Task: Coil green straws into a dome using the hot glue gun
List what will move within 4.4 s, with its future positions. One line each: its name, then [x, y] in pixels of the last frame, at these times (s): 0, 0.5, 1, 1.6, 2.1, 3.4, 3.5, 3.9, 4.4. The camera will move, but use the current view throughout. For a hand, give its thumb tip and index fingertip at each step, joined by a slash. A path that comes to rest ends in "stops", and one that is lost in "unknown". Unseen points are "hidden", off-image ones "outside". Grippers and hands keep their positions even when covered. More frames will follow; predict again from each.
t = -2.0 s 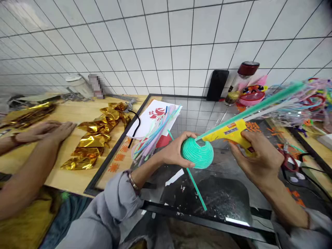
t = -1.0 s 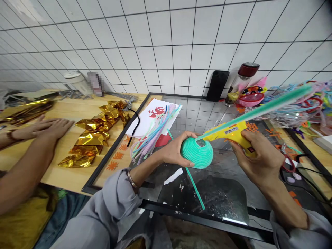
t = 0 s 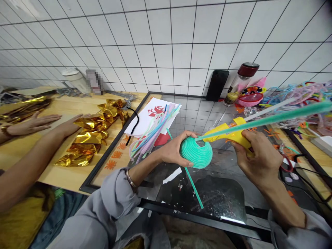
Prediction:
left hand: [193, 169]/[195, 140] [194, 169]/[196, 139] [194, 170]/[196, 141] [193, 170]/[196, 140] [193, 168]/[197, 139] [199, 172]/[202, 141] [199, 172]/[203, 142] [198, 174]/[204, 145] [197, 174]/[204, 145]
right hand: [233, 141]/[236, 135] [233, 140]/[236, 132] [233, 141]/[239, 133] [231, 138]/[236, 136] [228, 139]/[232, 137] [213, 140]/[210, 142] [213, 141]/[213, 143] [212, 147]/[214, 148] [210, 150]/[211, 149]

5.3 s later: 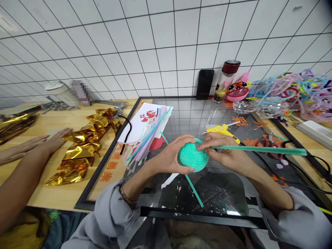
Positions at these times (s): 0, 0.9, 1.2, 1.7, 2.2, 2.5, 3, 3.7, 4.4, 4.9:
left hand: [193, 174]/[198, 144] [193, 175]/[197, 144] [194, 175]/[197, 144] [194, 175]/[198, 145] [196, 159]/[196, 145] [197, 158]/[196, 145] [197, 156]/[196, 146] stops

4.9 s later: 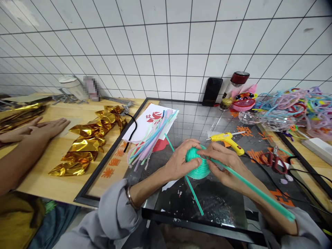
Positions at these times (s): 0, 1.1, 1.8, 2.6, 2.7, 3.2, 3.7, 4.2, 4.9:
left hand: [200, 161]/[201, 152] [201, 162]/[202, 152] [200, 162]/[199, 151] [202, 168]/[198, 152] [202, 167]/[199, 152] [204, 174]/[199, 154] [204, 178]/[200, 150] [203, 178]/[201, 153] [199, 180]/[198, 154]
right hand: [209, 161]/[196, 158] [210, 161]/[196, 157] [209, 160]/[196, 158] [209, 159]/[196, 159] [208, 160]/[196, 159] [209, 157]/[197, 157] [211, 157]/[202, 150] [207, 158]/[201, 148] [210, 157]/[204, 150]

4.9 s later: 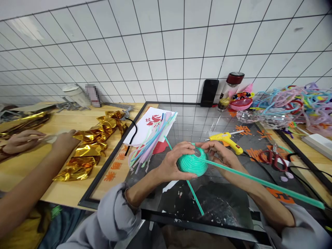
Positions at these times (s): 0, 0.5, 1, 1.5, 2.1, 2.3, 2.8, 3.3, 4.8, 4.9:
right hand: [208, 156]/[202, 150] [208, 157]/[200, 146] [212, 145]/[214, 142] [211, 146]/[210, 143] [210, 148]/[213, 142] [211, 148]/[214, 143] [211, 148]/[212, 144] [213, 147]/[210, 144] [206, 155]/[204, 159] [205, 154]/[204, 158]

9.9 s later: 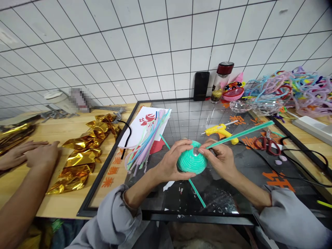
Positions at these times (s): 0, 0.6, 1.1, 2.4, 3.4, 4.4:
green coiled pipe-cleaner dome with loose tail: [192, 159] [191, 159] [191, 158] [189, 156] [186, 149] [187, 151]
left hand: [195, 178]/[194, 148] [195, 177]/[194, 154] [193, 177]/[189, 153] [191, 170]/[193, 145] [189, 162]/[181, 137] [191, 166]/[185, 139]
right hand: [199, 149]/[199, 154] [199, 149]/[199, 153] [199, 150]/[199, 154] [199, 153]/[193, 151] [230, 119]/[229, 117] [219, 136]/[221, 133]

